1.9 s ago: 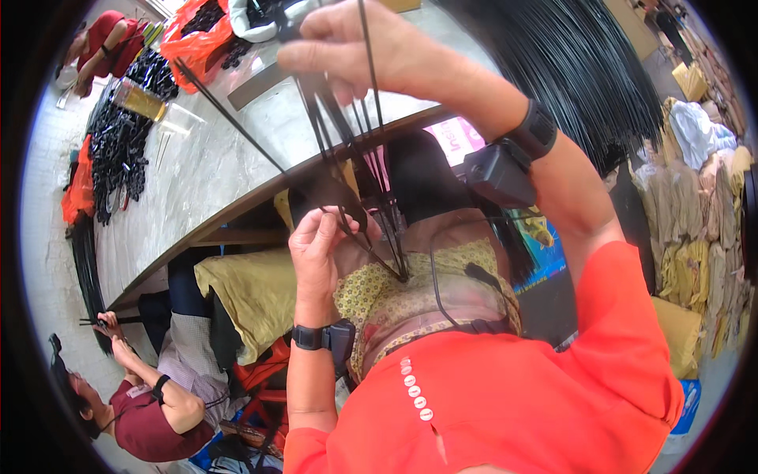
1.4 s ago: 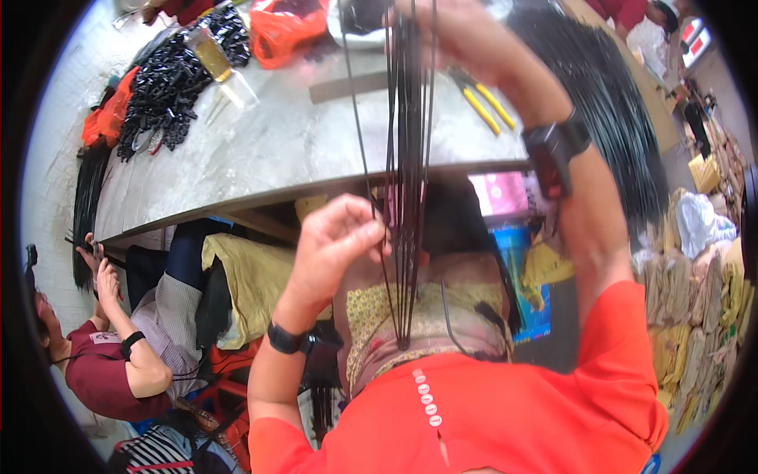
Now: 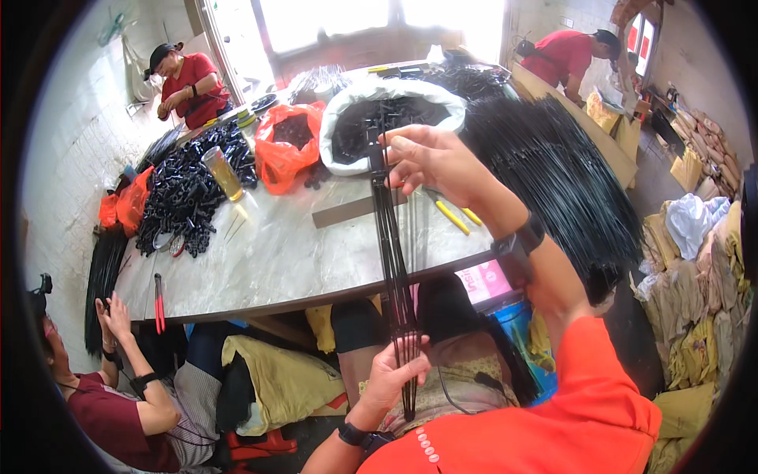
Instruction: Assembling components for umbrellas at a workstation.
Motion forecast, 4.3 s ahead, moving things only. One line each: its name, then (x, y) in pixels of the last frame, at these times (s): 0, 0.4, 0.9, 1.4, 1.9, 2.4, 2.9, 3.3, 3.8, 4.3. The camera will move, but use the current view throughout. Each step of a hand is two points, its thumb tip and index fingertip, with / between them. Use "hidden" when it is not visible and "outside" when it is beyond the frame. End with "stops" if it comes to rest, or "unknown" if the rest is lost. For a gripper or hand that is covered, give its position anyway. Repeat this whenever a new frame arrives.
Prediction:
black folded umbrella frame: (392, 261) (385, 242) (385, 240) (388, 249) (434, 352) (458, 337) (513, 370) (501, 376) hidden hidden
left hand: (423, 359)/(425, 338) (383, 328)/(390, 328) (372, 331)/(377, 332) (362, 347)/(356, 345) (413, 362)/(408, 345) (451, 369)/(470, 347) (490, 376)/(495, 361) (490, 392)/(499, 379) (487, 391)/(496, 374) (429, 332)/(432, 322)
right hand: (395, 141)/(383, 149) (453, 167)/(450, 158) (440, 229)/(437, 219) (432, 272)/(438, 252) (497, 355)/(491, 327) (516, 366)/(527, 362) (535, 406)/(543, 409) (519, 410)/(526, 414) (500, 406)/(508, 406) (482, 411)/(481, 415)

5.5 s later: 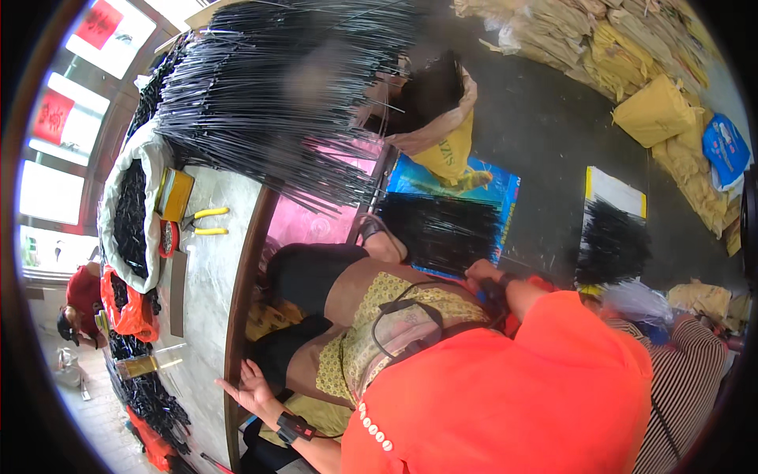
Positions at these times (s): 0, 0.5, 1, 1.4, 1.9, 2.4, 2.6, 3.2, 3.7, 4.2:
left hand: (217, 378)/(228, 362) (216, 377)/(234, 362) (218, 379)/(232, 362) (218, 378)/(230, 361) (218, 380)/(232, 365) (218, 379)/(232, 364) (218, 380)/(230, 366) (224, 384)/(235, 363) (284, 318)/(293, 316) (247, 219)/(252, 210)
right hand: (464, 272)/(469, 277) (466, 274)/(469, 281) (467, 274)/(470, 280) (465, 273)/(470, 278) (461, 276)/(466, 279) (466, 276)/(470, 280) (462, 277)/(465, 280) (440, 246)/(443, 242) (289, 221)/(294, 211) (235, 164)/(241, 135)

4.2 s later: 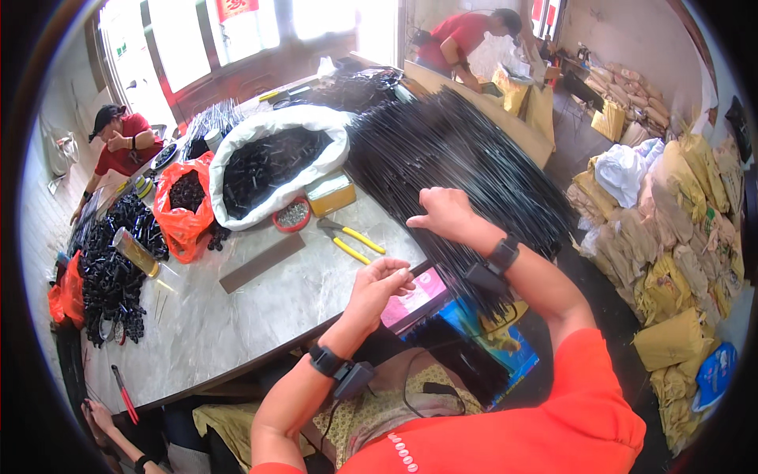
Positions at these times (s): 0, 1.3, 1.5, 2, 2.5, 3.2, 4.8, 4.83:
left hand: (407, 272)/(409, 268) (415, 239)/(416, 237) (407, 238)/(408, 236) (399, 241)/(404, 242) (402, 238)/(404, 237) (400, 238)/(401, 238) (407, 237)/(405, 235) (407, 237)/(405, 235)
right hand: (410, 224)/(427, 208) (400, 207)/(406, 217) (398, 213)/(404, 222) (395, 219)/(402, 222) (400, 219)/(405, 221) stops

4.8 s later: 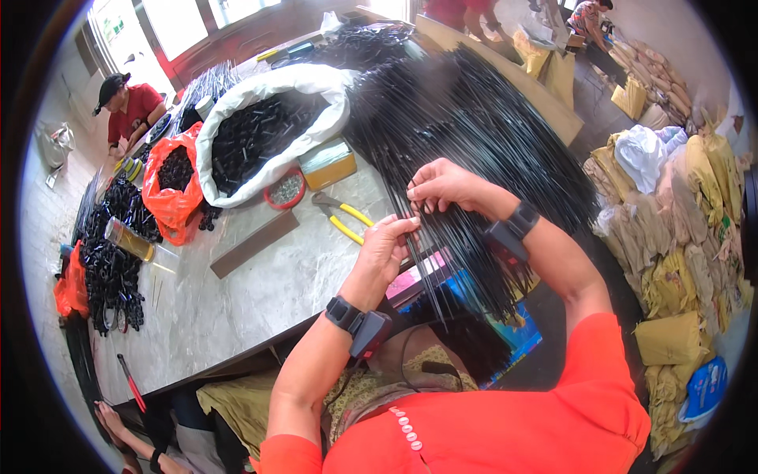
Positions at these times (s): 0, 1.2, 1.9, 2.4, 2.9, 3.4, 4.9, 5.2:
bunch of thin black umbrella ribs: (404, 216) (404, 217) (403, 217) (403, 213) (406, 212) (402, 208) (224, 239) (178, 235)
left hand: (413, 219)/(411, 215) (404, 225)/(414, 215) (402, 227)/(413, 216) (412, 221)/(413, 217) (417, 217)/(417, 215) (416, 219)/(410, 214) (228, 311)/(246, 317) (188, 286)/(212, 290)
right hand: (411, 194)/(414, 196) (403, 195)/(415, 200) (405, 195)/(415, 200) (403, 195)/(416, 199) (400, 183)/(412, 197) (401, 187)/(410, 199) (389, 168)/(386, 154) (269, 175)/(286, 206)

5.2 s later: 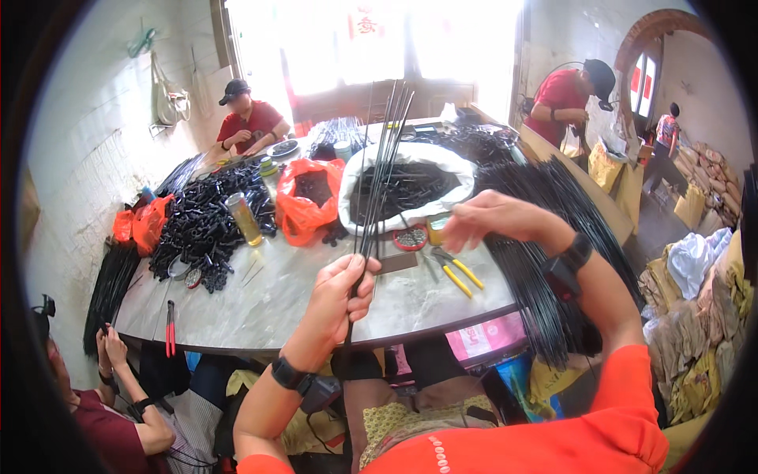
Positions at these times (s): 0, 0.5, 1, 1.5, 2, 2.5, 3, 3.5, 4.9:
bunch of thin black umbrella ribs: (371, 219) (358, 207) (388, 221) (376, 218) (355, 237) (341, 196) (377, 199) (372, 207) (364, 252)
left hand: (360, 256)/(376, 267) (354, 259)/(372, 267) (392, 270)/(398, 274) (384, 244)/(392, 257) (360, 251)/(368, 261) (350, 246)/(366, 253) (373, 254)/(386, 259) (373, 271)/(386, 273) (362, 294)/(372, 298)
right hand: (454, 208)/(445, 234) (347, 198)/(336, 208) (379, 212)/(373, 222) (522, 308)/(520, 318) (391, 295)/(386, 293) (356, 234)/(359, 230) (367, 221)/(359, 223) (373, 209)/(355, 214) (374, 233)/(376, 247)

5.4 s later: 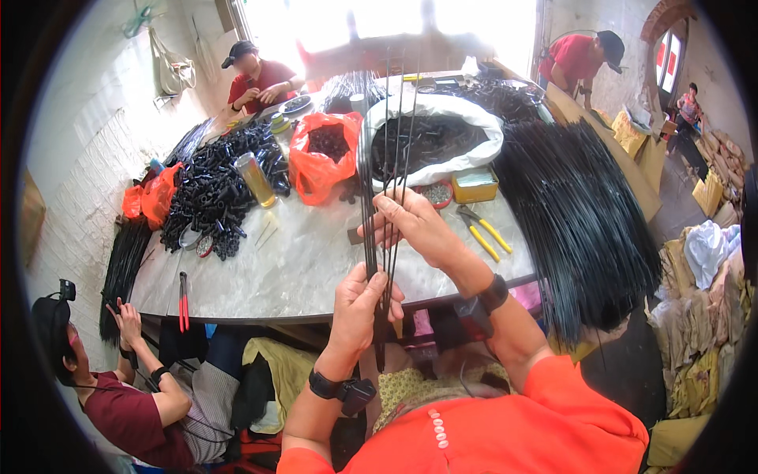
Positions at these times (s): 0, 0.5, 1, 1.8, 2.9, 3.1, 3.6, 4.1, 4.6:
bunch of thin black umbrella ribs: (380, 225) (389, 217) (394, 208) (400, 251) (401, 273) (402, 269) (394, 269) stops
left hand: (384, 274)/(390, 275) (394, 280)/(403, 267) (403, 305)/(410, 303) (409, 327)/(414, 325) (386, 265)/(389, 250) (399, 269)/(406, 251) (395, 261)/(403, 244) (399, 263)/(407, 251) (396, 254)/(401, 246)
right hand: (381, 198)/(375, 210) (381, 210)/(367, 210) (403, 180)/(367, 203) (416, 270)/(404, 242) (392, 313)/(397, 303) (392, 313)/(400, 302) (389, 313)/(396, 298) (390, 316)/(398, 301) (398, 315)/(398, 292)

